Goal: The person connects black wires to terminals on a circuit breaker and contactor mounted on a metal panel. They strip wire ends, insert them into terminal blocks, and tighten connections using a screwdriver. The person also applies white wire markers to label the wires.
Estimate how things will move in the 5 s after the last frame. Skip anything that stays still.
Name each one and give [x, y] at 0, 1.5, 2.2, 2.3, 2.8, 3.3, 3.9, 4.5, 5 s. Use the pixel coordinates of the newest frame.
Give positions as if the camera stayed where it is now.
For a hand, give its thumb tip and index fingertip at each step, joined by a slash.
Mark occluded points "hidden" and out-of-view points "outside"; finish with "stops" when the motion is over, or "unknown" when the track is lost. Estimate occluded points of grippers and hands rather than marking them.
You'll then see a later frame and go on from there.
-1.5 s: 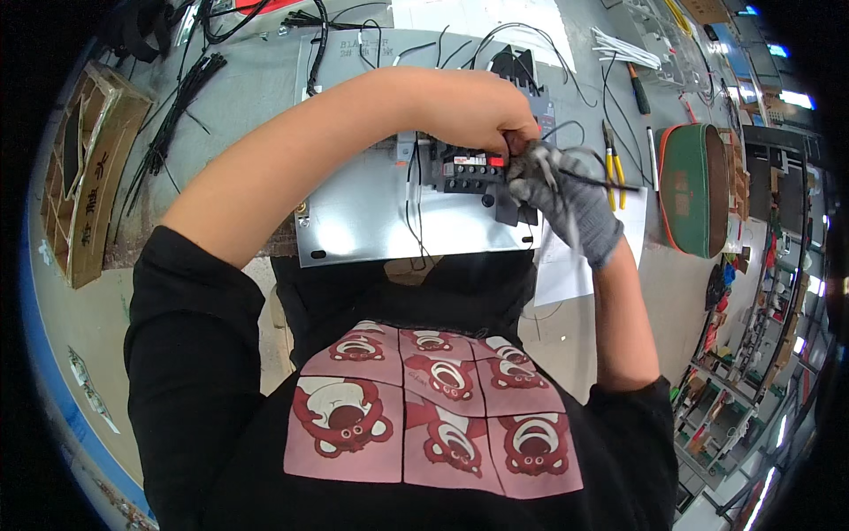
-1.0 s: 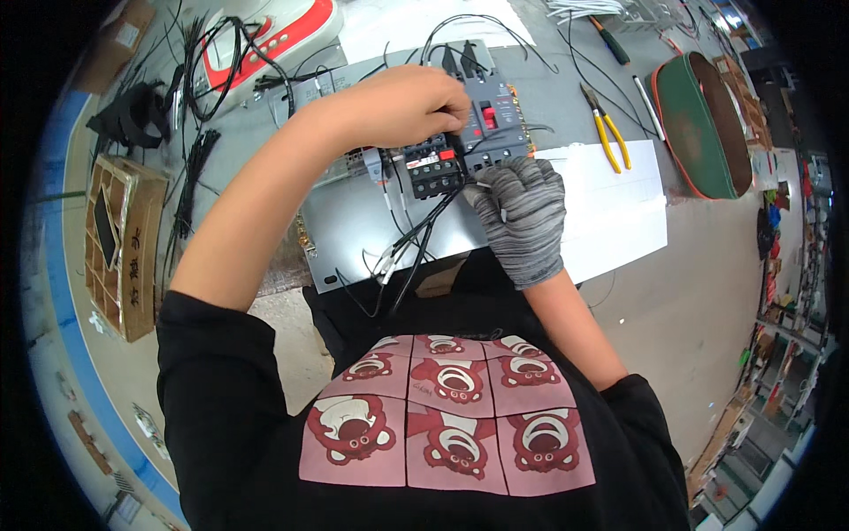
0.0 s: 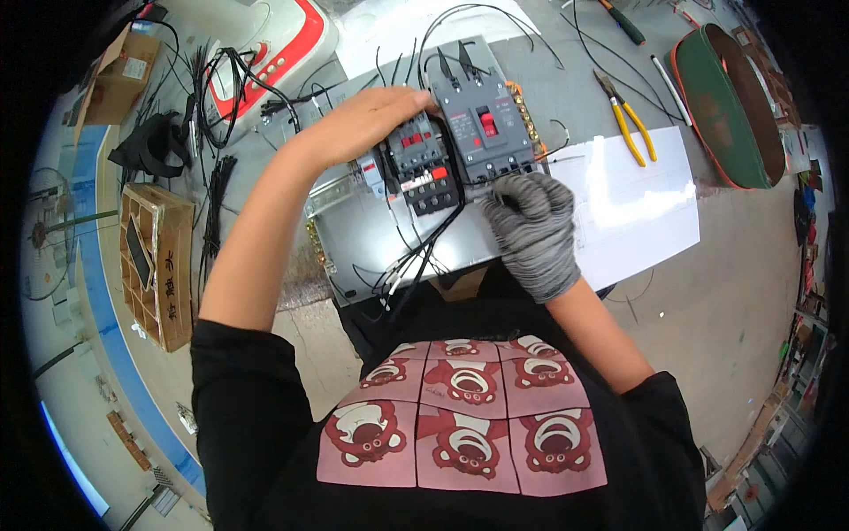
bundle of black wires with white markers: [456, 210] [460, 206] [458, 212] [460, 229] [455, 214] [454, 210] [449, 205] stops
single long black wire with white marker: hidden [537, 255] [536, 241] [541, 244] [535, 247] [528, 250] [519, 248] [497, 254] [525, 236]
left hand: [423, 99]/[428, 112] [460, 249]/[474, 206] [458, 263]/[478, 227] [401, 215]/[415, 192] [429, 108]/[437, 111] [463, 128]/[432, 117] [459, 124]/[422, 112] stops
right hand: [493, 218]/[486, 203] [542, 259]/[548, 248] [536, 246]/[541, 229] [544, 246]/[549, 233] [537, 251]/[539, 237] [533, 253]/[535, 239] [527, 252]/[528, 239] [513, 263]/[504, 246] [531, 240]/[531, 226]

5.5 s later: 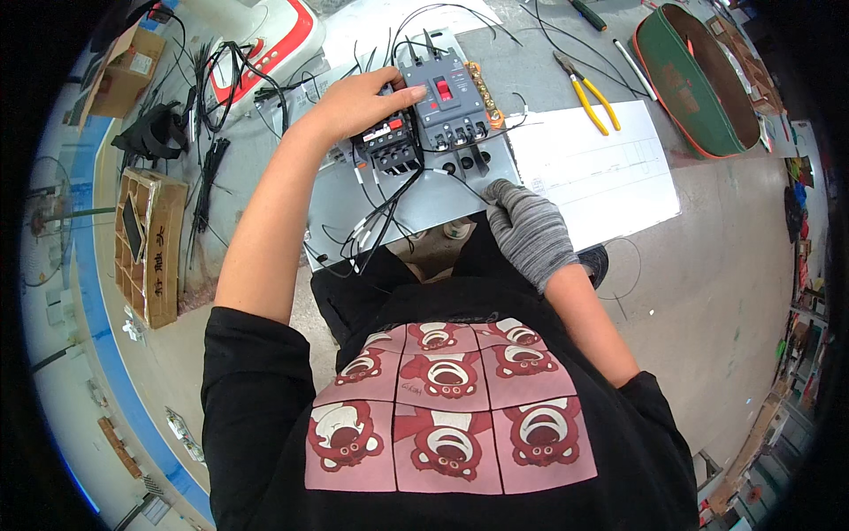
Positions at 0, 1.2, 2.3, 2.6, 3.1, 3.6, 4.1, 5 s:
bundle of black wires with white markers: [418, 174] [419, 172] [418, 170] [417, 171] [415, 172] [392, 220] stops
single long black wire with white marker: [490, 203] [494, 229] [503, 186] [492, 163] [491, 191] [498, 194] [497, 185] [489, 155]
left hand: [423, 97]/[398, 90] [421, 93]/[396, 86] [422, 91]/[396, 86] [422, 91]/[399, 87] [414, 82]/[397, 88] [450, 167]/[467, 160] [454, 166]/[462, 161] [449, 165]/[469, 158]
right hand: [495, 206]/[493, 194] [503, 232]/[501, 223] [507, 188]/[506, 178] [498, 167]/[501, 153] [494, 186]/[497, 173] [495, 197]/[501, 189] [497, 180]/[498, 179] [487, 163]/[486, 156]

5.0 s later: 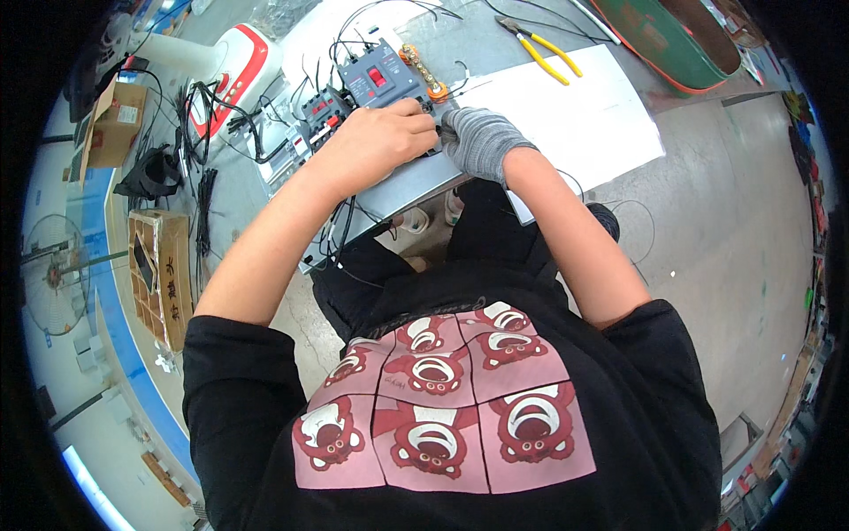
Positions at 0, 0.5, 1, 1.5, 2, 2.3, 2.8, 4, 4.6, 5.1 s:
bundle of black wires with white markers: [348, 208] [348, 208] [348, 208] [348, 208] [349, 159] [349, 157] [323, 185] [349, 172] [358, 158] [357, 152]
single long black wire with white marker: [448, 133] [444, 126] [443, 115] [446, 116] [444, 111] [452, 173] [492, 156] [464, 143] [458, 123] [451, 112]
left hand: [404, 150]/[423, 140] [404, 145]/[423, 137] [413, 183]/[418, 164] [437, 198]/[413, 150] [439, 193]/[413, 144] [429, 193]/[404, 145] [386, 192]/[376, 152] [413, 189]/[406, 156] [438, 201]/[420, 149] [446, 193]/[414, 141]
right hand: [451, 142]/[452, 135] [448, 125]/[450, 121] [458, 124]/[441, 109] [446, 117]/[446, 108] [444, 124]/[442, 110] [450, 167]/[454, 157] [408, 165]/[407, 149] [462, 143]/[462, 128] [455, 131]/[455, 116] [450, 122]/[440, 103]

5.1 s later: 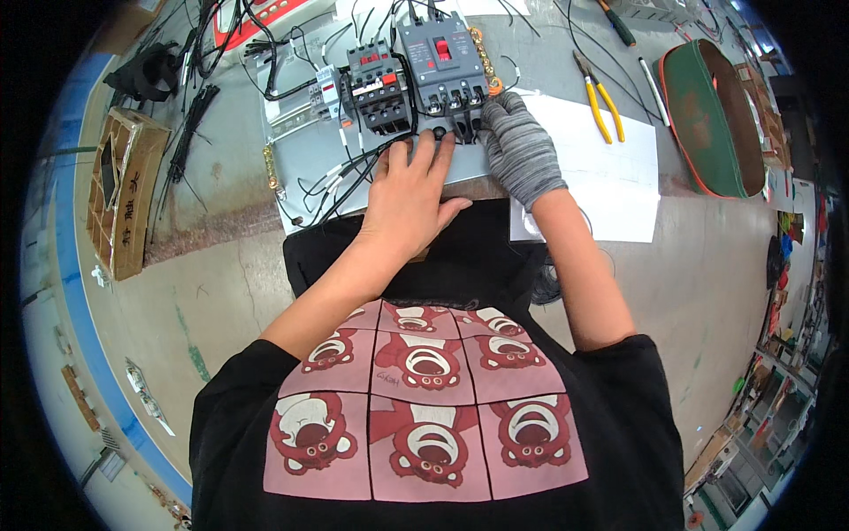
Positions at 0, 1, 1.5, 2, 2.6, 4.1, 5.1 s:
single long black wire with white marker: [494, 122] [476, 110] [479, 121] [498, 136] [471, 131] [503, 114] [535, 124]
left hand: [461, 201]/[451, 138] [461, 199]/[452, 138] [461, 196]/[448, 142] [462, 199]/[450, 145] [461, 200]/[445, 141] [376, 22]/[391, 43] [410, 53]/[387, 57]
right hand: [488, 132]/[486, 109] [476, 102]/[498, 104] [461, 112]/[480, 112] [462, 114]/[479, 110] [468, 123]/[478, 108] [492, 114]/[499, 106] [422, 180]/[419, 145]

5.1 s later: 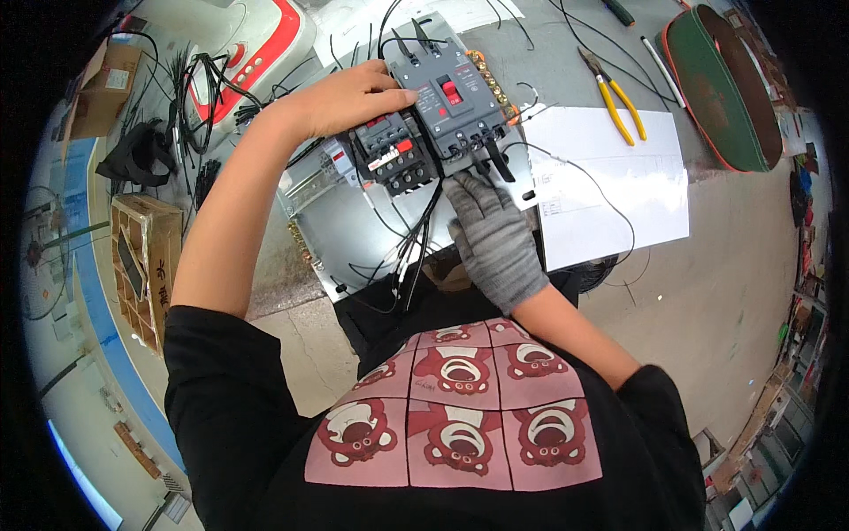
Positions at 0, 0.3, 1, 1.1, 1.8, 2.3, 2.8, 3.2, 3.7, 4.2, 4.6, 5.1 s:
bundle of black wires with white markers: [438, 190] [432, 196] [433, 189] [433, 189] [426, 204] [431, 201] stops
left hand: [413, 97]/[387, 100] [416, 94]/[385, 97] [376, 85]/[367, 91] [373, 132]/[367, 131] [423, 231]/[418, 227] [417, 240]/[409, 235] [431, 251]/[423, 246] [432, 249]/[421, 247] [433, 250]/[423, 245] [435, 254]/[428, 235] [445, 252]/[441, 234] [434, 250]/[432, 229]
right hand: [456, 229]/[447, 194] [444, 222]/[440, 184] [448, 227]/[445, 204] [458, 234]/[452, 212] [436, 192]/[423, 207] [425, 207]/[421, 233] [432, 190]/[411, 210] [435, 179]/[418, 197] [435, 200]/[423, 226] [432, 176]/[413, 197] [439, 167]/[426, 178] [436, 180]/[421, 193]

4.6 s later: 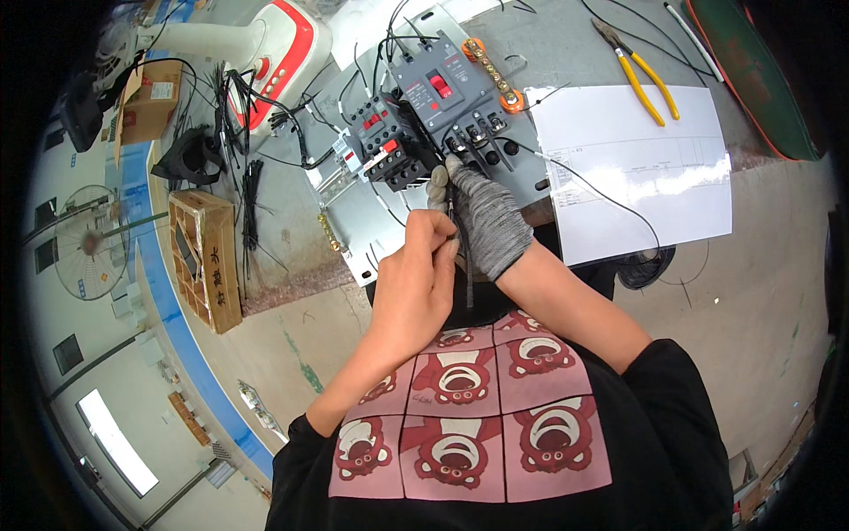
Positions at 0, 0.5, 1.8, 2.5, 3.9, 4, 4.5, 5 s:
bundle of black wires with white markers: [448, 190] [446, 190] [461, 191] [446, 196] [465, 185] [463, 181] [460, 196] [462, 190]
left hand: [448, 243]/[442, 225] [439, 241]/[435, 220] [427, 162]/[447, 155] [403, 179]/[419, 170] [384, 81]/[394, 101] [380, 82]/[387, 103] [356, 111]/[370, 109] [371, 95]/[388, 106]
right hand: [456, 157]/[443, 169] [453, 170]/[438, 184] [460, 164]/[446, 183] [435, 195]/[417, 195] [477, 189]/[471, 170] [479, 192]/[472, 174] [485, 200]/[472, 183] [483, 203]/[468, 179]

